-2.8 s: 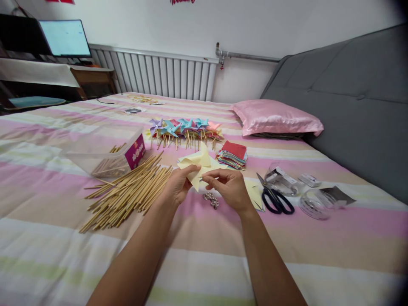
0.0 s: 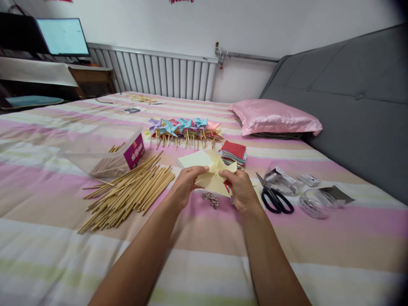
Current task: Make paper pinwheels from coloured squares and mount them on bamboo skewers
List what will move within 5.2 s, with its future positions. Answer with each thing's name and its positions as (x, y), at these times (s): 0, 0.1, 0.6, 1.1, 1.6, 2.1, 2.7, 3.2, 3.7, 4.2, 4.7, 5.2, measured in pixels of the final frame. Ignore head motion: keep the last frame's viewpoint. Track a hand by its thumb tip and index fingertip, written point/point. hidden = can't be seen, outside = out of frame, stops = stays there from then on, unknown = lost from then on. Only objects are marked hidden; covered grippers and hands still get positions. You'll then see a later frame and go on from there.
pale yellow paper pinwheel: (214, 174) (213, 177) (211, 180) (210, 179) (199, 168) (194, 166) (197, 162) (201, 161) (204, 160) (202, 161) (192, 161) (193, 161)
left hand: (210, 168)/(212, 172) (212, 171)/(212, 177) (213, 178)/(211, 181) (212, 178)/(210, 180) (197, 169)/(195, 170) (196, 167)/(192, 167) (200, 166)/(198, 169) (205, 166)/(202, 171) (209, 167)/(207, 171) (206, 166)/(203, 172) (192, 166)/(191, 170) (194, 166)/(194, 170)
right hand: (219, 171)/(218, 172) (217, 174)/(215, 175) (212, 179)/(213, 182) (211, 177)/(211, 180) (216, 169)/(219, 161) (195, 186)/(190, 181) (202, 171)/(201, 175) (209, 168)/(207, 170) (209, 168)/(208, 171) (206, 169)/(206, 172) (213, 197)/(208, 193) (213, 197)/(207, 200)

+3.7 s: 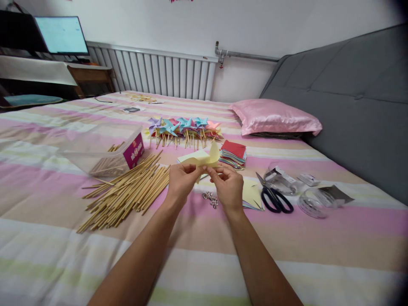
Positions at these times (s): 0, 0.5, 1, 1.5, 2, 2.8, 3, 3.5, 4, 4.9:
pale yellow paper pinwheel: (204, 160) (202, 160) (191, 161) (193, 160) stops
left hand: (209, 167)/(207, 171) (206, 166)/(203, 171) (192, 165)/(191, 170) (194, 166)/(193, 169) stops
right hand: (209, 167)/(208, 170) (206, 169)/(206, 172) (213, 196)/(208, 193) (213, 197)/(207, 200) (214, 191)/(210, 192) (218, 188)/(213, 188) (221, 190)/(215, 187) (218, 189)/(213, 189) (222, 188)/(217, 187) (222, 187)/(215, 185)

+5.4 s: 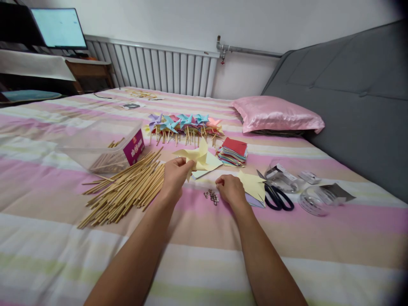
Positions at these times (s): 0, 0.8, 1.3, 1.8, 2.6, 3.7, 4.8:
pale yellow paper pinwheel: (195, 157) (199, 157) (207, 158) (206, 158) (207, 158) (209, 161) (212, 162)
small metal pin: (217, 184) (221, 159) (209, 165) (209, 166) (210, 166) hidden hidden
left hand: (196, 163)/(194, 168) (199, 162)/(197, 167) (212, 165)/(207, 170) (213, 165)/(207, 170) (213, 166)/(207, 171) (215, 167)/(209, 172) (218, 168)/(211, 173)
right hand: (221, 186)/(216, 184) (221, 161)/(221, 160) (212, 166)/(211, 164) (212, 166)/(212, 165) (212, 166)/(222, 151) (211, 167)/(210, 162) (213, 167)/(211, 161)

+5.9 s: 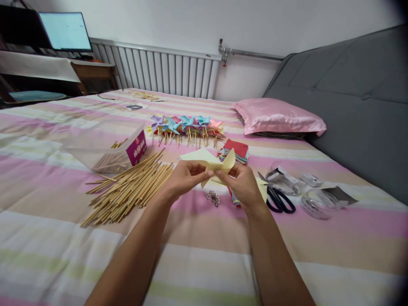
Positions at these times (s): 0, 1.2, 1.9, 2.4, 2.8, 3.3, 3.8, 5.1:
pale yellow paper pinwheel: (215, 167) (216, 167) (216, 167) (220, 169) (217, 184) (214, 181) (213, 180) (210, 179)
bamboo skewer: hidden hidden hidden (179, 165) (195, 175) (197, 178) (196, 178) (193, 179)
left hand: (212, 172)/(211, 173) (157, 180)/(158, 178) (157, 181)/(154, 176) (174, 174)/(171, 177) (187, 183)/(185, 183) (185, 185)/(183, 187) (184, 185)/(184, 188) (183, 187)/(182, 188)
right hand: (215, 170)/(214, 167) (216, 169)/(215, 164) (214, 169)/(215, 165) (216, 172)/(215, 165) (215, 182)/(218, 178) (215, 180)/(217, 176) stops

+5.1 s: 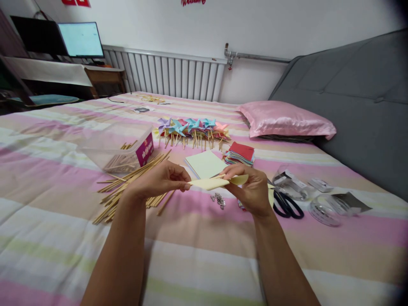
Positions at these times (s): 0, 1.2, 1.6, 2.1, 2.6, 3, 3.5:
pale yellow paper pinwheel: (218, 181) (220, 168) (221, 158) (222, 149) (224, 160) (226, 166) (223, 163)
small metal pin: hidden hidden (222, 159) (223, 148) (225, 161) (227, 167) (224, 164)
bamboo skewer: (200, 180) (199, 179) (201, 170) (205, 164) (205, 171) (207, 175) (205, 173)
left hand: (191, 188)/(190, 189) (194, 185)/(196, 186) (198, 176)/(197, 178) (201, 171)/(201, 173) (201, 177)/(200, 179) (201, 181)/(201, 183) (201, 178)/(200, 180)
right hand: (220, 182)/(225, 179) (221, 171)/(222, 166) (238, 160)/(237, 158) (228, 165)/(225, 165) (240, 163)/(246, 151) (230, 168)/(231, 165) (235, 162)/(244, 152)

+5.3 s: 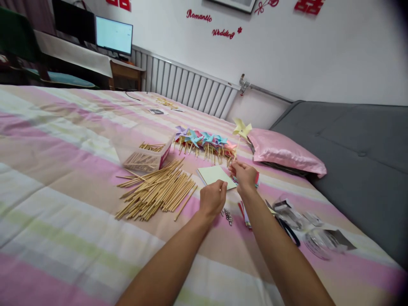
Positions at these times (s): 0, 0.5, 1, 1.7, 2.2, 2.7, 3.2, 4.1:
pale yellow paper pinwheel: (242, 129) (223, 135) (218, 136) stops
small metal pin: (242, 130) (222, 135) hidden hidden hidden hidden hidden hidden
bamboo skewer: (237, 151) (222, 149) (216, 148) (216, 148) hidden hidden hidden hidden
left hand: (226, 184)/(227, 188) (226, 183)/(226, 190) (225, 182)/(225, 189) (218, 188)/(217, 190) (211, 228)/(210, 227) (203, 267)/(205, 246) (203, 268)/(208, 247) (204, 264)/(207, 246)
right hand: (232, 162)/(232, 163) (222, 151)/(225, 151) unknown

